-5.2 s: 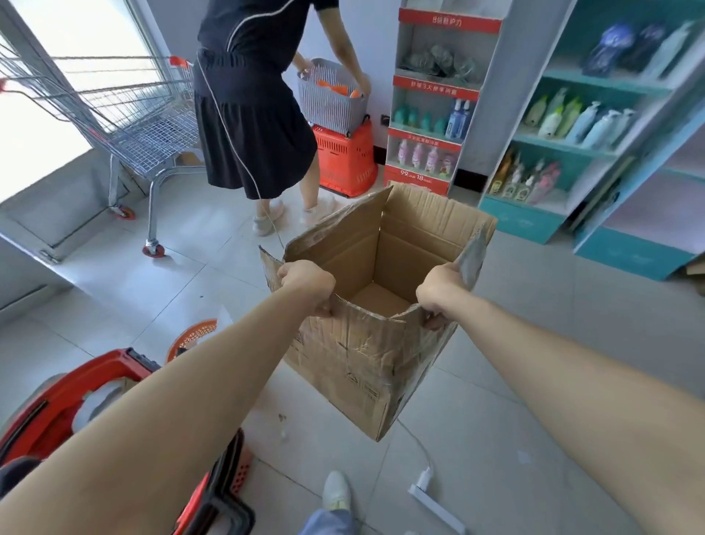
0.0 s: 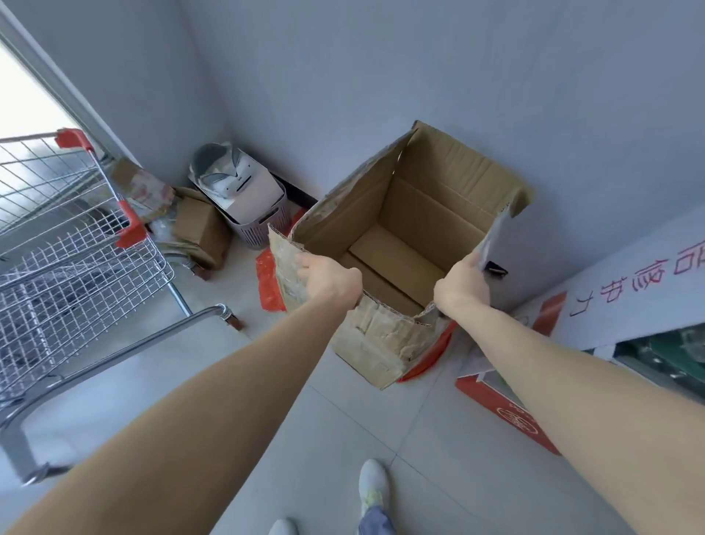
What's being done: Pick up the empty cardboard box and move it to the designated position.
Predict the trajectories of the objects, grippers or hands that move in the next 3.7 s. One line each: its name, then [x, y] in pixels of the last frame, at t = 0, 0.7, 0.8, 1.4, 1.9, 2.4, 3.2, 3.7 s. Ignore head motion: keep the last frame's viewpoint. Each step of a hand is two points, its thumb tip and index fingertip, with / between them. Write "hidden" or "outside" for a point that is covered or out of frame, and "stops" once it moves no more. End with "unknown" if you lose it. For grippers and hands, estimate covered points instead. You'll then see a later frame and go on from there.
right hand: [452, 280]/[488, 248] [407, 275]/[406, 264] [374, 281]/[372, 263] unknown

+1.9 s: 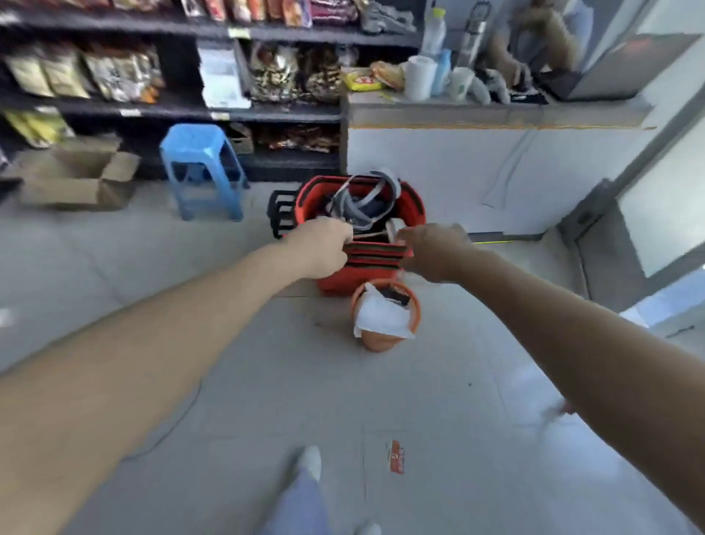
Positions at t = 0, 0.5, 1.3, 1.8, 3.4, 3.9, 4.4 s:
smaller open-flapped cardboard box: [75, 176] [75, 176] [75, 176] [75, 176] [86, 168] [71, 152] [52, 131]
left hand: [340, 250]/[346, 243] [47, 241]/[52, 236] [34, 103]/[40, 105] [6, 70]/[9, 73] [82, 171]/[71, 181] unknown
right hand: [404, 254]/[400, 241] [137, 210]/[126, 199] [114, 89]/[110, 92] [71, 56]/[75, 62] [104, 165]/[119, 158] unknown

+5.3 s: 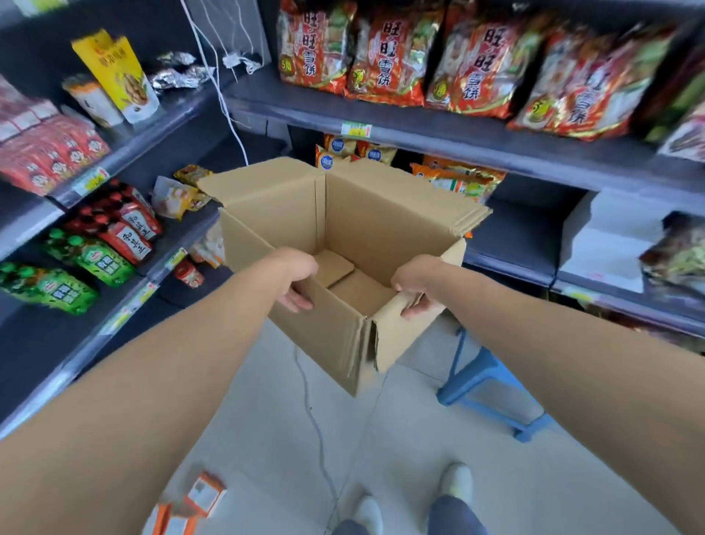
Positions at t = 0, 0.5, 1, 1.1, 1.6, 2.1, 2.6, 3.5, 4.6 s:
smaller open-flapped cardboard box: [344, 265] [581, 355] outside outside hidden hidden hidden hidden hidden
left hand: [313, 276]/[302, 278] [512, 315]/[487, 303] outside outside unknown
right hand: [396, 290]/[396, 288] [673, 384]/[675, 401] outside outside unknown

